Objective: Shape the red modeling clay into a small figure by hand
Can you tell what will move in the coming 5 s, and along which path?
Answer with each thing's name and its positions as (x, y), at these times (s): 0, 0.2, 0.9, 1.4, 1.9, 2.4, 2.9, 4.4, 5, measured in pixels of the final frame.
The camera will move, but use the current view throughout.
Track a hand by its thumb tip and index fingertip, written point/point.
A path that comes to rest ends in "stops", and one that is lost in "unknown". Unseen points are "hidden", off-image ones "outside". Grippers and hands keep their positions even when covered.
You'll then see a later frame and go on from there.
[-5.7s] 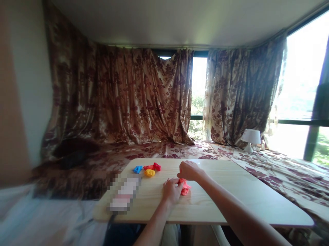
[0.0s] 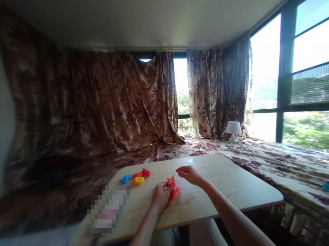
red clay figure: (173, 187) (173, 187) (173, 187) (172, 187) (173, 187) (172, 186) (175, 180) (174, 183) (167, 179)
left hand: (173, 183)/(174, 185) (173, 185)/(173, 183) (172, 184)/(173, 181) (170, 186)/(172, 182) (169, 186)/(171, 182) (165, 189)/(164, 183) (171, 182)/(169, 176) (169, 182)/(171, 181) (164, 180)/(161, 178)
right hand: (178, 173)/(175, 175) (181, 179)/(177, 179) (176, 182)/(172, 183) (179, 183)/(175, 185) (184, 188)/(176, 183) (171, 182)/(170, 184) (176, 179)/(174, 183) (175, 181)/(177, 187) (174, 188)/(176, 169)

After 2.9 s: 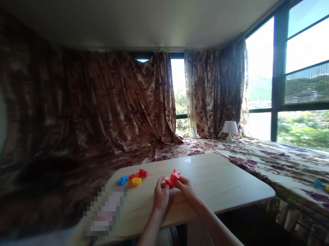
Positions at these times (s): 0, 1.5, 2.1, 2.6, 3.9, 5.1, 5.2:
red clay figure: (172, 180) (171, 182) (164, 179) (169, 182) (167, 183) (170, 183) (171, 182)
left hand: (169, 182)/(166, 176) (166, 182)/(168, 180) (161, 179)/(158, 178) (172, 185)/(170, 179) (171, 181)/(169, 185) (171, 186)/(173, 187) (172, 186)/(173, 185)
right hand: (173, 179)/(171, 182) (172, 180)/(174, 187) (171, 187)/(174, 168) (172, 182)/(168, 179) (172, 183)/(167, 184) (173, 182)/(170, 186) (174, 181)/(171, 184)

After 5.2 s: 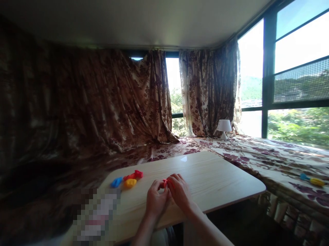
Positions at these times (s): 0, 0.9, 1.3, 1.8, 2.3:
left hand: (167, 186)/(168, 185) (162, 181)/(164, 187) (164, 182)/(165, 185) stops

